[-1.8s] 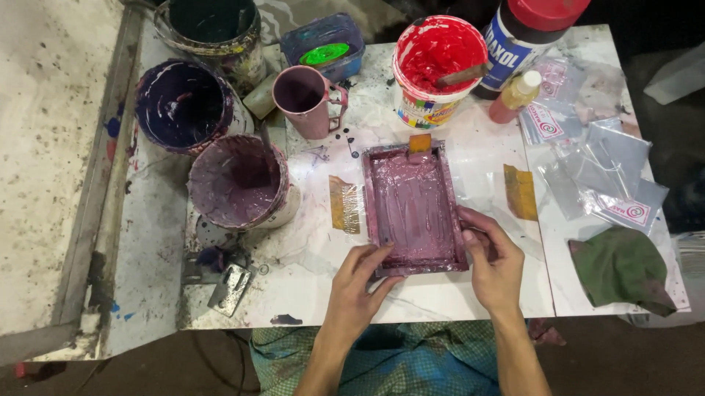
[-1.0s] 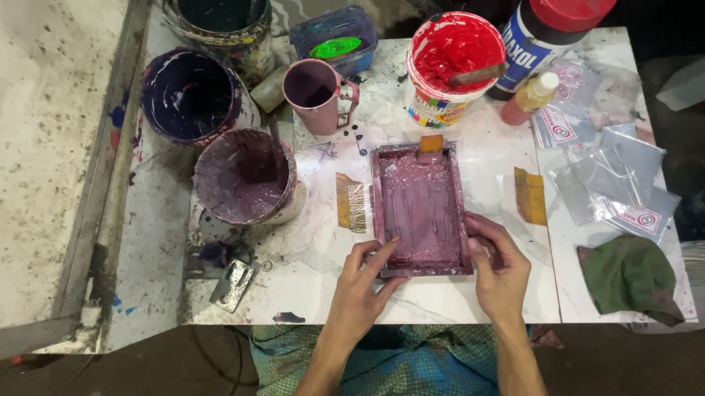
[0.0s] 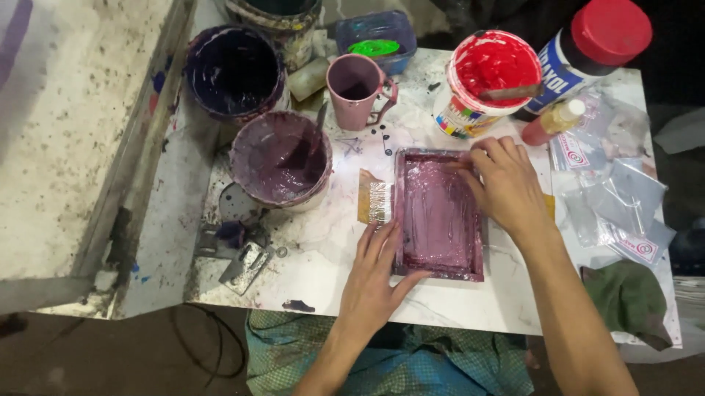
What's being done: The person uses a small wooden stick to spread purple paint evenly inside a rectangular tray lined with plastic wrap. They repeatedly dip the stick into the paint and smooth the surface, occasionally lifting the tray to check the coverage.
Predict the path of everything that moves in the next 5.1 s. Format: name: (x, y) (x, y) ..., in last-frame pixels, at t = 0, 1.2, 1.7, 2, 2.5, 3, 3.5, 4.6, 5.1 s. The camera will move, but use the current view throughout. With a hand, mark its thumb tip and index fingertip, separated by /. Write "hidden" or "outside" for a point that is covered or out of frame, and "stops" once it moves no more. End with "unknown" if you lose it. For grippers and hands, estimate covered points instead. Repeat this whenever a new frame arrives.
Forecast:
small orange spreader stick (squeegee): (464, 161) (447, 185) (438, 236) (448, 189) (433, 189) (438, 191) (433, 243) (428, 220) (440, 195)
right hand: (459, 174)/(463, 162) (450, 194)/(447, 183) (466, 259)/(436, 229) (472, 217)/(450, 189) (455, 209)/(438, 188) (451, 210)/(445, 194) (449, 250)/(438, 244) (447, 236)/(431, 228) (457, 206)/(446, 202)

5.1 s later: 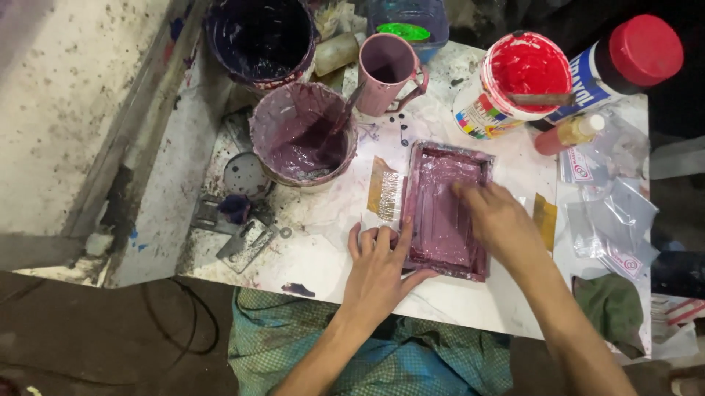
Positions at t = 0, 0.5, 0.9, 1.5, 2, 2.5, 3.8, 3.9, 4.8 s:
rectangular wooden tray (screen frame) with purple paint: (447, 210) (447, 208) (445, 208) (447, 209) (449, 210) (448, 212) (442, 211) (444, 210) (515, 219)
small orange spreader stick (squeegee): (457, 189) (460, 189) (444, 247) (440, 253) (464, 181) (478, 169) (513, 159) stops
left hand: (435, 275)/(409, 218) (435, 275)/(409, 219) (435, 272)/(408, 217) (435, 275)/(410, 219) (436, 275)/(411, 218) (438, 272)/(410, 220) (388, 211)/(389, 181) (382, 212)/(390, 180) (380, 212)/(390, 181)
right hand: (473, 202)/(461, 197) (467, 204)/(465, 201) (467, 266)/(449, 245) (452, 261)/(440, 257) (467, 190)/(469, 183) (481, 176)/(479, 168) (477, 257)/(487, 250) (478, 257)/(487, 252) (540, 273)/(542, 268)

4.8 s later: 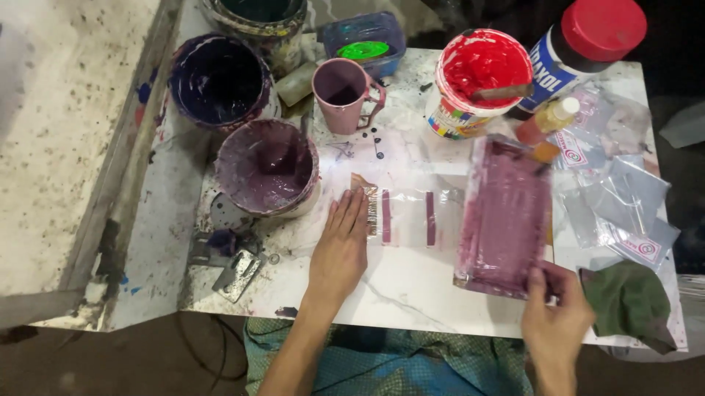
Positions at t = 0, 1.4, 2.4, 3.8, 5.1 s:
rectangular wooden tray (screen frame) with purple paint: (504, 218) (464, 223) stops
small orange spreader stick (squeegee): (543, 154) (543, 154) (543, 154) (543, 154) (485, 162)
left hand: (360, 230)/(365, 198) (340, 236)/(362, 202) (352, 233)/(360, 201) (367, 227)/(368, 199) (384, 252)/(387, 230)
right hand: (536, 273)/(539, 267) (505, 268)/(512, 262) (542, 257)/(542, 222) (543, 203)/(530, 161) (488, 168)/(487, 142)

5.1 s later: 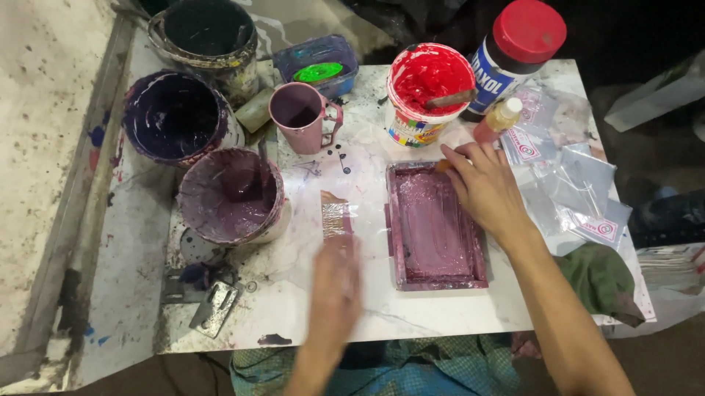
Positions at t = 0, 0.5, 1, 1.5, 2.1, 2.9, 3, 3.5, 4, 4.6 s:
small orange spreader stick (squeegee): (444, 166) (434, 196) (429, 214) (435, 208) (426, 204) (430, 242) (433, 264) (449, 247) (432, 202) (432, 212)
left hand: (356, 266)/(356, 243) (430, 313)/(435, 285) (426, 311)/(431, 283) (423, 310)/(429, 283) (430, 314)/(437, 288) stops
right hand: (446, 172)/(442, 148) (437, 204)/(434, 193) (453, 233)/(429, 221) (442, 220)/(435, 211) (437, 217)/(427, 209) (444, 256)/(429, 247) (447, 278)/(431, 269) (457, 262)/(450, 250) (433, 208)/(431, 199) (445, 229)/(439, 226)

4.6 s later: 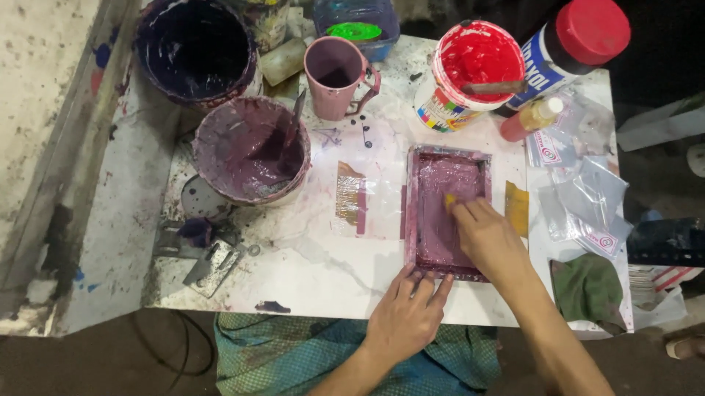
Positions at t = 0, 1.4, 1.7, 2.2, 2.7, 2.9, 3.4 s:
small orange spreader stick (squeegee): (451, 201) (456, 248) (477, 174) (466, 158) stops
left hand: (439, 299)/(449, 277) (440, 300)/(450, 277) (438, 304)/(451, 278) (440, 305)/(451, 277) (438, 303)/(448, 276) (421, 285)/(428, 265) (345, 215)/(345, 188)
right hand: (463, 220)/(458, 217) (469, 260)/(459, 248) (484, 181)/(477, 175) (474, 160)/(466, 151) (499, 241)/(502, 224) (502, 241)/(504, 228) (486, 269)/(492, 255)

